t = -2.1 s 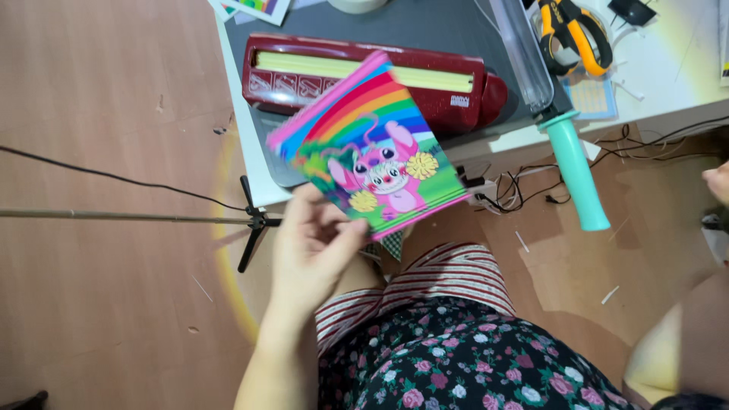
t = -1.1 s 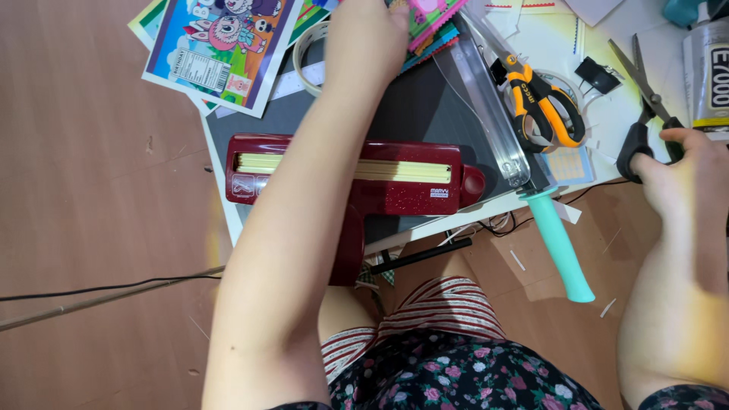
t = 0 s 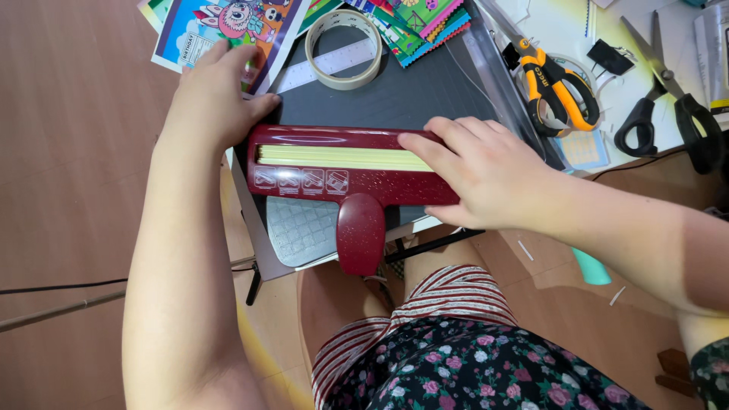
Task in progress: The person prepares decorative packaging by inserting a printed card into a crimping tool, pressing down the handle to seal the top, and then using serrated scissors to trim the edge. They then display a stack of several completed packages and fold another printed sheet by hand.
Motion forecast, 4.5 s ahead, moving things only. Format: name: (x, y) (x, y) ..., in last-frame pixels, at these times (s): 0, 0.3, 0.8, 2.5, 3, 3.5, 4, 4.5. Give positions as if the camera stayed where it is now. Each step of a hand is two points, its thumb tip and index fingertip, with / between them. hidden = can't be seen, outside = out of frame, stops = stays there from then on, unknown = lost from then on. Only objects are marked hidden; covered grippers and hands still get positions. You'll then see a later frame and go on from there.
pink rainbow cartoon package: (427, 13) (427, 13) (427, 13) hidden hidden hidden (359, 159) (357, 157)
dark red crimping tool: (367, 169) (551, 74) (658, 39) (639, 96) stops
purple-bordered Labubu printed sheet: (239, 20) (241, 12) (262, 72) (311, 177) (303, 186) (288, 206) stops
stack of colorful cartoon packages: (417, 28) (417, 28) (417, 28) (417, 28) (391, 92) (374, 134) (360, 168) (351, 172)
left hand: (278, 98)/(253, 45) (252, 91)/(267, 68) (298, 139)/(303, 116) (233, 266)/(248, 227) (279, 284)/(294, 260) (365, 237)/(355, 192) (365, 162)/(355, 141) (333, 163)/(338, 140)
right hand: (430, 212)/(409, 136) (582, 174)/(629, 69) (634, 84)/(685, 36) (443, 106)/(450, 51) (440, 33)/(430, 50) unknown

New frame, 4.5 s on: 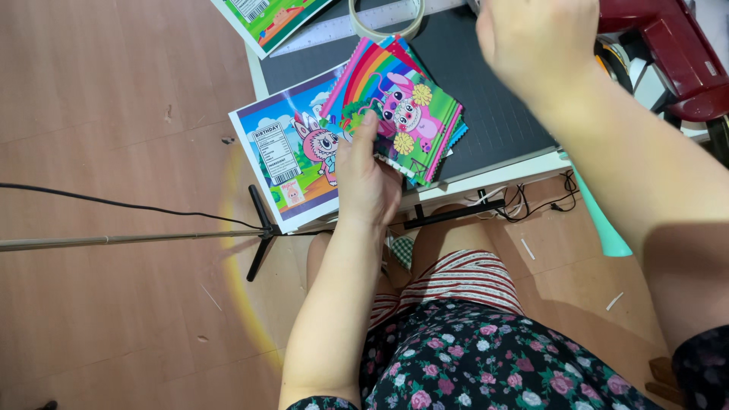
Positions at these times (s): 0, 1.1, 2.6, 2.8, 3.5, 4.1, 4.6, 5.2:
stack of colorful cartoon packages: (396, 112) (463, 91) (450, 211) (455, 227) (458, 207) (472, 204) (475, 248) (474, 239)
left hand: (370, 114)/(374, 95) (468, 138)/(412, 45) (418, 222)/(402, 174) (418, 232)/(387, 177) (415, 225)/(376, 195) (388, 233)/(393, 202) (426, 275)/(421, 229) (400, 226)/(402, 208)

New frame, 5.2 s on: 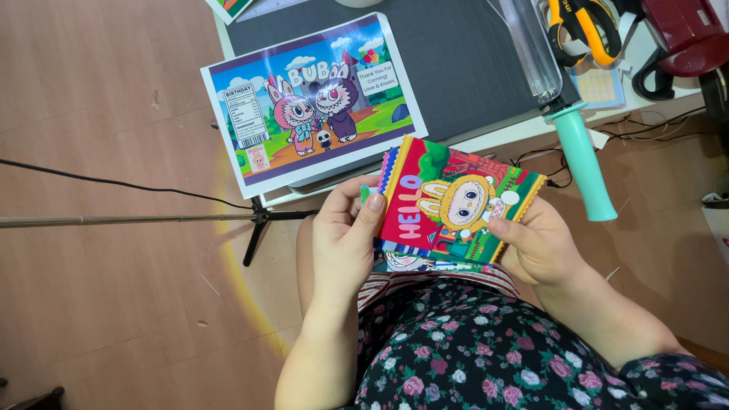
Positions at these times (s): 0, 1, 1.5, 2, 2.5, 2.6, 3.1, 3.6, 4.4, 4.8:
stack of colorful cartoon packages: (453, 205) (459, 177) (438, 87) (417, 86) (424, 98) (435, 123) (457, 156) (441, 182) (453, 180) (457, 173)
left hand: (378, 195)/(381, 177) (396, 222)/(378, 169) (358, 139)/(342, 92) (386, 125)/(332, 54) (374, 119)/(345, 68) (385, 137)/(358, 85) (393, 171)/(369, 112) (417, 210)/(407, 170) (402, 201)/(396, 171) (414, 204)/(390, 169)
right hand: (487, 221)/(477, 186) (493, 198)/(491, 163) (462, 80)/(515, 11) (449, 88)/(496, 20) (474, 96)/(506, 39) (489, 113)/(512, 55) (498, 178)/(511, 136) (504, 180)/(501, 161) (483, 186)/(488, 157) (497, 178)/(503, 160)

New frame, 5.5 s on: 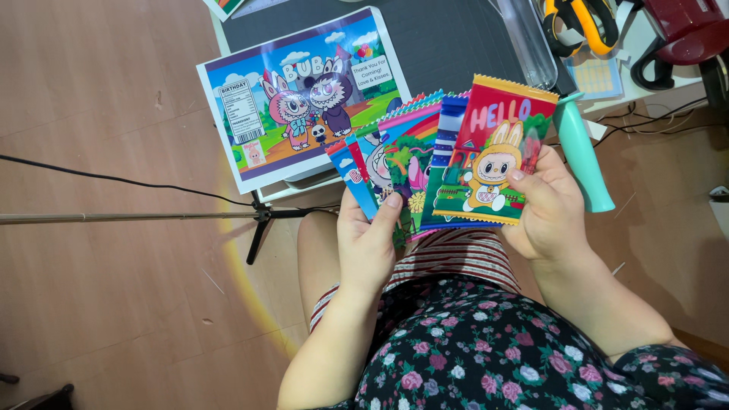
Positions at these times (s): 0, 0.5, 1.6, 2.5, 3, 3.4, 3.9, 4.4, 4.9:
pink rainbow cartoon package: (410, 165) (402, 172) (426, 166) hidden hidden hidden hidden hidden (412, 164)
stack of colorful cartoon packages: (450, 162) (448, 164) (447, 163) (447, 168) (443, 167) (436, 169) (456, 163) stops
left hand: (391, 193)/(379, 168) (374, 201)/(382, 178) (374, 203)/(379, 177) (377, 203)/(382, 178) (377, 197)/(379, 186) (359, 197)/(327, 172) (425, 214)/(389, 179) (415, 208)/(391, 181) (410, 207)/(395, 189)
right hand: (505, 167)/(512, 149) (503, 172)/(512, 152) (484, 187)/(516, 151) (479, 194)/(519, 150) (479, 196)/(511, 153) (475, 194)/(515, 149) (485, 183)/(526, 135) (495, 173)/(521, 138) (494, 171)/(515, 145)

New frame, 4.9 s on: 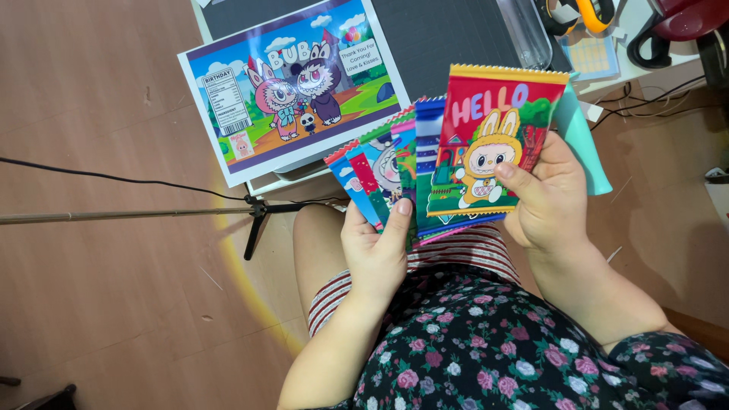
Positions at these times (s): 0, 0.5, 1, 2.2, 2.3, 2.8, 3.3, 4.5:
pink rainbow cartoon package: (404, 154) (384, 159) hidden hidden hidden hidden hidden hidden
purple-bordered Labubu printed sheet: (295, 87) (295, 87) (295, 87) (295, 77) (298, 77) (314, 94) (311, 92) (315, 61)
stack of colorful cartoon packages: (450, 153) (441, 157) (426, 152) outside outside outside outside hidden
left hand: (403, 199)/(388, 180) (412, 200)/(381, 178) (414, 196)/(366, 168) (376, 129)/(366, 93) (366, 124)/(370, 98) (373, 133)/(374, 118) (354, 141)/(371, 105) (295, 103)/(277, 77)
right hand: (489, 159)/(509, 132) (486, 168)/(501, 125) (513, 170)/(489, 125) outside outside (405, 32)/(393, 14) (412, 32)/(418, 11) (393, 81)/(383, 25)

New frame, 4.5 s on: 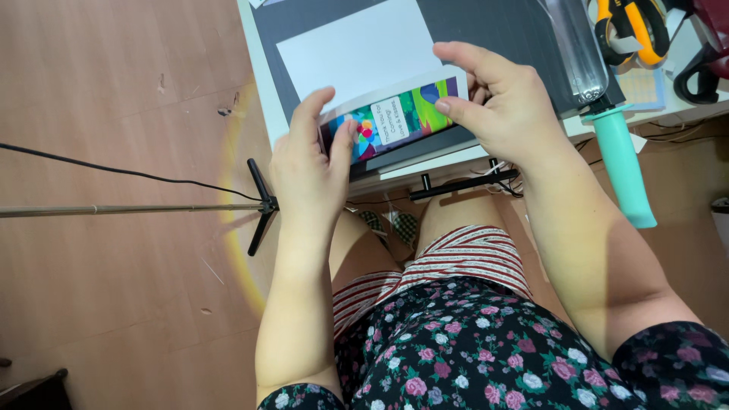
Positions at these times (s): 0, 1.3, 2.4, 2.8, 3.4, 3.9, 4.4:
left hand: (346, 122)/(331, 95) (352, 143)/(322, 113) (327, 149)/(343, 135) (398, 175)/(405, 144) (392, 171)/(402, 143) (344, 178)/(358, 163) (354, 173)/(366, 149)
right hand: (443, 104)/(439, 50) (444, 114)/(437, 91) (443, 115)/(436, 92) (443, 115)/(445, 96) (438, 150)/(430, 132) (476, 130)/(476, 109) (399, 172)/(394, 145)

